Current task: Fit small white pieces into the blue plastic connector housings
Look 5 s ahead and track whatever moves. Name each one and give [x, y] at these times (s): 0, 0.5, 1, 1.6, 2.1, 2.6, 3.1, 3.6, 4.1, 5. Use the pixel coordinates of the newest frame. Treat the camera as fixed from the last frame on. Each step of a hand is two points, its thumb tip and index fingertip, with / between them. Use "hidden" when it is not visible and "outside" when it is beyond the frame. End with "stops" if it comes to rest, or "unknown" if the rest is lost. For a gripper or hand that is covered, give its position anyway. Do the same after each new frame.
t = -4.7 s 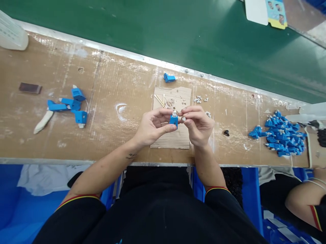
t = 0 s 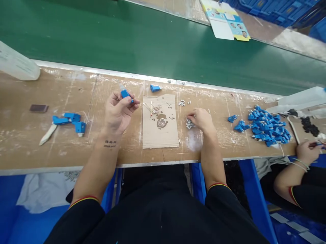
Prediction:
blue connector housing: [126, 96] [130, 107] [143, 118] [144, 119] [140, 110] [140, 109] [152, 117] [153, 118] [153, 118] [155, 126]
small white piece: hidden [191, 111] [158, 116] [156, 121] [164, 121] [162, 121] [163, 114] [158, 116] [157, 116] hidden
left hand: [133, 98]/[120, 101] [142, 110]/[137, 102] [155, 117]/[156, 117] [158, 118]/[154, 124] [138, 104]/[141, 102] [144, 106]/[137, 103] [154, 116]/[153, 110] [154, 117]/[152, 112] [154, 118]/[152, 114] [160, 130]/[152, 115]
right hand: [188, 116]/[185, 118] [191, 110]/[191, 112] [160, 117]/[155, 118] [156, 122]/[152, 121] [164, 121]/[163, 122] [164, 121]/[163, 123] [162, 116]/[162, 115] [157, 118]/[155, 116] [156, 119]/[155, 117] [155, 132]/[150, 125]

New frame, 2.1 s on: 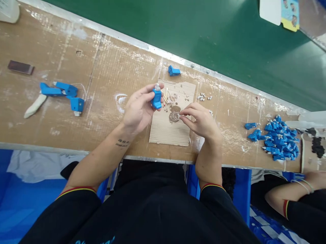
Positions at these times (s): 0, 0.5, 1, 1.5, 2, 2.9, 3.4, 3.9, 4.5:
blue connector housing: [157, 98] [158, 97] [175, 113] [176, 114] [175, 115] [181, 129] [238, 133] stops
blue connector housing: [50, 90] [50, 90] [50, 90] [50, 90] [50, 90] [50, 90] [48, 90] [92, 96] [159, 105]
small white piece: [179, 116] [177, 116] [188, 112] [180, 112] [179, 112] hidden hidden hidden hidden
left hand: [156, 89]/[160, 88] [164, 95]/[154, 88] [178, 112]/[173, 101] [177, 114]/[173, 104] [178, 115]/[172, 107] [186, 135]/[174, 109] [63, 97]/[50, 92] unknown
right hand: [180, 116]/[178, 117] [180, 116]/[178, 118] [188, 114]/[184, 111] [179, 114]/[176, 112] [177, 114]/[178, 113] [179, 136]/[172, 125] [237, 131]/[238, 130] [204, 115]/[201, 116] [194, 113]/[191, 116]

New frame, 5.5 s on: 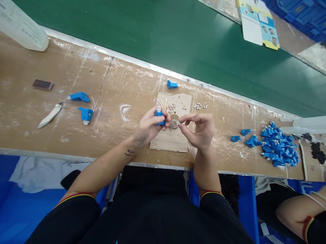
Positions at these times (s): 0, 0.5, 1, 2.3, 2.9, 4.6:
blue connector housing: [159, 117] [148, 109] [151, 108] [171, 123] [171, 126] hidden
blue connector housing: [86, 115] [86, 115] [86, 115] [86, 115] [86, 115] [122, 95]
left hand: [168, 118]/[163, 115] [149, 104]/[152, 105] [154, 106]/[157, 103] [174, 122]/[171, 115] [177, 130]/[174, 116] [138, 110]/[132, 87]
right hand: [178, 124]/[187, 123] [181, 123]/[181, 121] [181, 122]/[186, 121] [175, 123]/[189, 121] [174, 131]/[180, 119] [203, 125]/[197, 124]

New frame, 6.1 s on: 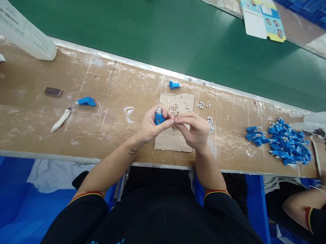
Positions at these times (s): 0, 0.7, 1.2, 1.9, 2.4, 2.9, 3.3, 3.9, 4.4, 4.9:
blue connector housing: [159, 117] [162, 119] [152, 112] [147, 111] [151, 111] [172, 120] [172, 119] [157, 108] [159, 111] [174, 124]
small white piece: [174, 122] [176, 127] [184, 122] [180, 123] [188, 119] [194, 123] [192, 124] [178, 124] [184, 121] [181, 123]
left hand: [179, 124]/[163, 118] [180, 128]/[165, 119] [163, 111]/[157, 107] [155, 109]/[151, 105] [154, 110]/[157, 106] [175, 118]/[177, 112] [174, 118]/[173, 111] [159, 102]/[158, 100] [165, 109]/[164, 103] [177, 122]/[176, 113]
right hand: [173, 123]/[172, 124] [175, 129]/[186, 128] [184, 124]/[190, 118] [184, 124]/[182, 120] [187, 120]/[198, 112] [191, 127]/[206, 116] [189, 126]/[204, 117] [182, 124]/[178, 120] [184, 122]/[194, 115] [180, 125]/[197, 118]

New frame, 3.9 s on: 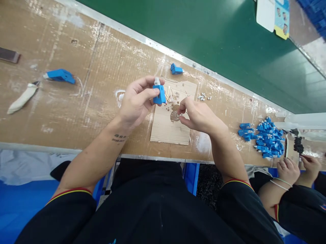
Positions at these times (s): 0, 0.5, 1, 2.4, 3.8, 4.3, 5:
blue connector housing: [159, 94] [163, 99] [178, 116] [177, 117] [241, 126] stops
blue connector housing: [61, 75] [61, 75] [61, 75] [61, 75] [61, 74] [148, 79] [165, 107]
small white piece: [178, 115] [188, 113] [186, 115] [182, 113] hidden hidden hidden
left hand: [162, 87]/[160, 84] [168, 96]/[167, 89] [184, 113]/[180, 103] [185, 117]/[177, 110] [77, 78]/[76, 77] [150, 76]/[142, 72] [172, 109]/[170, 107]
right hand: [182, 116]/[178, 111] [187, 113]/[201, 107] [185, 117]/[204, 111] [180, 118]/[194, 123] [236, 119]/[239, 115] [201, 100]/[196, 99] [204, 103]/[202, 104]

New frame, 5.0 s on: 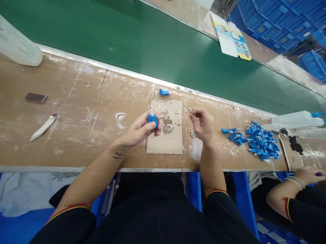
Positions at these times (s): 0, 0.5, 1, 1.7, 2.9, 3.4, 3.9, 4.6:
blue connector housing: [153, 121] [148, 123] [147, 123] [136, 113] [162, 124] [164, 126] [165, 127] [164, 129]
small white piece: [190, 114] [165, 127] [164, 129] [169, 126] [171, 125] [168, 125] [168, 126] hidden
left hand: [158, 122]/[158, 121] [166, 128]/[154, 126] [168, 128]/[152, 126] [151, 115]/[142, 114] [165, 126]/[166, 125] [167, 131]/[166, 127] [168, 129]/[167, 127] [170, 137]/[167, 130]
right hand: [189, 115]/[187, 116] [165, 131]/[170, 127] [165, 130]/[172, 118] [172, 127]/[170, 123] [170, 128]/[181, 118] [168, 127]/[180, 120] [167, 128]/[178, 122] [167, 132]/[172, 129]

